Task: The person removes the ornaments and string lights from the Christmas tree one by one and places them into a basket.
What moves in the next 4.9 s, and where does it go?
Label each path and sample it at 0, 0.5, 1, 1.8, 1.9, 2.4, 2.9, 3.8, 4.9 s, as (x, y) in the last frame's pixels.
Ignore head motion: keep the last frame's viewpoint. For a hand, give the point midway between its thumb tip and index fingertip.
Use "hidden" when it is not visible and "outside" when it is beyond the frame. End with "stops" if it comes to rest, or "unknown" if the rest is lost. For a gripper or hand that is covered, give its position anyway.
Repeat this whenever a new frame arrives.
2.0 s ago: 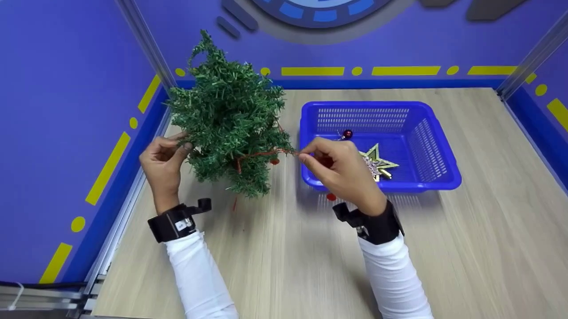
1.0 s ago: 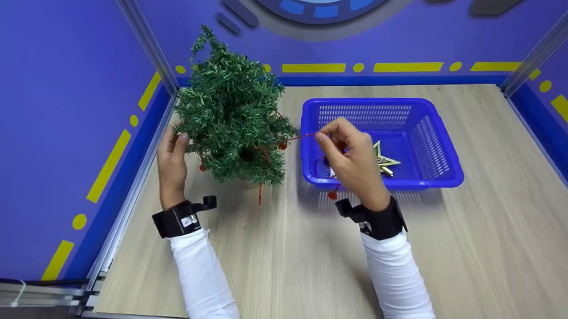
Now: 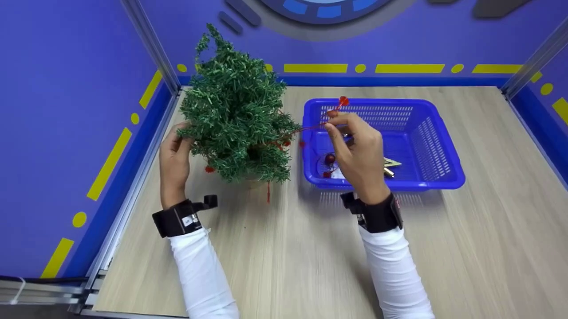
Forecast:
red string lights: (304, 130) (302, 136) (297, 143) (283, 148) (284, 152) (282, 157) (284, 156) (283, 163) (271, 176)
right hand: (330, 129) (329, 141) (314, 155) (293, 156) (294, 156) (296, 158) (294, 159) (287, 165) (278, 179)

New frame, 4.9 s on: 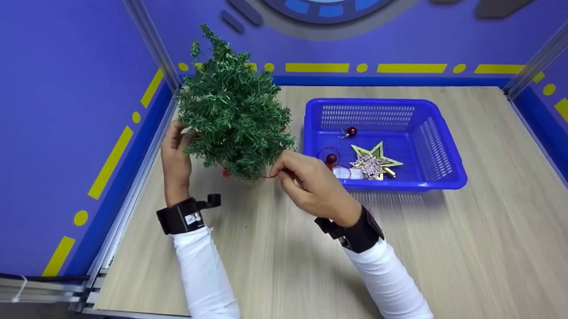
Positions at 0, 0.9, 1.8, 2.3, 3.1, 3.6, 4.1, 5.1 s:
red string lights: (272, 175) (273, 183) (264, 187) (261, 195) (276, 165) (274, 171) (271, 166) (270, 176)
left hand: (196, 133) (195, 134) (185, 130) (181, 121) (173, 119) (181, 124) (183, 131) (189, 133)
right hand: (279, 178) (284, 189) (271, 198) (269, 200) (282, 166) (286, 179) (278, 172) (276, 183)

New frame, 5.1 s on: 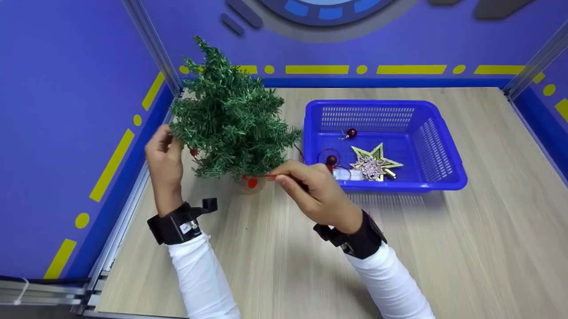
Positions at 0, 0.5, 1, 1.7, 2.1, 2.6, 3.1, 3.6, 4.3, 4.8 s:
red string lights: (269, 176) (265, 185) (270, 176) (271, 181) (265, 198) (278, 187) (293, 162) (295, 167) (300, 172) (289, 182)
left hand: (189, 135) (191, 144) (181, 136) (174, 129) (180, 141) (189, 149) stops
right hand: (276, 184) (272, 190) (277, 182) (281, 187) (276, 205) (294, 191) (323, 161) (331, 175) (342, 147) (304, 177)

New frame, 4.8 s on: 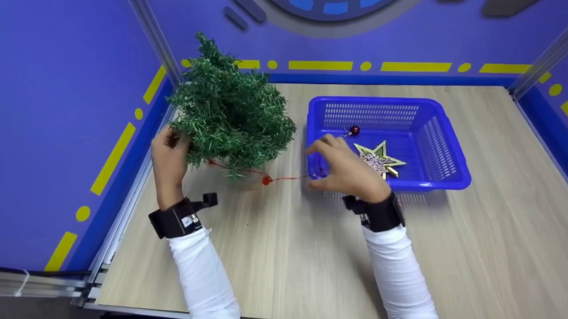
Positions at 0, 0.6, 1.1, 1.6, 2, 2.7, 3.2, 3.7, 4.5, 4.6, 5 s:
small green Christmas tree: (232, 113) (229, 112) (229, 111) (229, 112) (229, 112) (228, 115) (226, 117) (226, 118) (225, 124) stops
red string lights: (291, 178) (269, 170) (266, 175) (264, 183) (260, 185) (259, 193) (261, 202) (270, 177) (285, 156) (286, 154) (291, 152)
left hand: (191, 141) (184, 133) (181, 133) (182, 136) (181, 136) (184, 136) (179, 137) (180, 143) (185, 142) (185, 140) (192, 138)
right hand: (306, 174) (272, 179) (273, 182) (270, 188) (268, 192) (264, 201) (267, 209) (278, 188) (294, 161) (296, 160) (300, 158)

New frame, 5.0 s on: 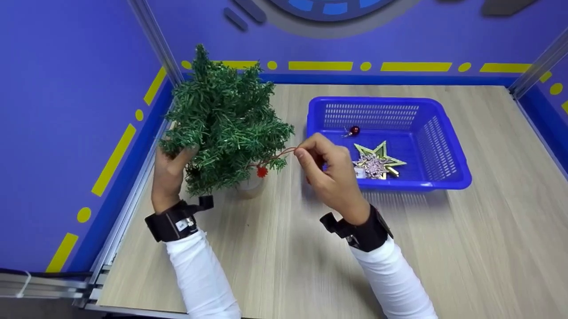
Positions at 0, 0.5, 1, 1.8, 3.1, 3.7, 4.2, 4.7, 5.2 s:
red string lights: (290, 151) (283, 162) (271, 167) (266, 159) (254, 195) (266, 186) (266, 188) (254, 186) (256, 181)
left hand: (191, 138) (203, 153) (211, 148) (207, 156) (208, 156) (169, 121) (179, 129) (174, 130) (193, 133)
right hand: (299, 157) (289, 167) (276, 175) (272, 164) (256, 195) (281, 197) (262, 194) (260, 195) (261, 188)

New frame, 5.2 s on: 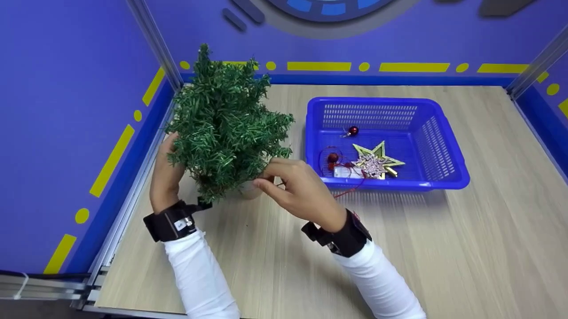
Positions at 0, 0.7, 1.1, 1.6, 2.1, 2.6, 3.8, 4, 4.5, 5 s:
red string lights: (257, 183) (248, 188) (246, 205) (260, 195) (260, 193) (260, 193) (248, 189) (234, 208) (233, 205) (274, 172)
left hand: (193, 135) (200, 136) (199, 148) (192, 152) (184, 141) (188, 150) (193, 157) (194, 157) (193, 160) (203, 156)
right hand: (261, 189) (251, 198) (253, 215) (268, 204) (268, 201) (270, 200) (254, 196) (243, 217) (242, 215) (276, 170)

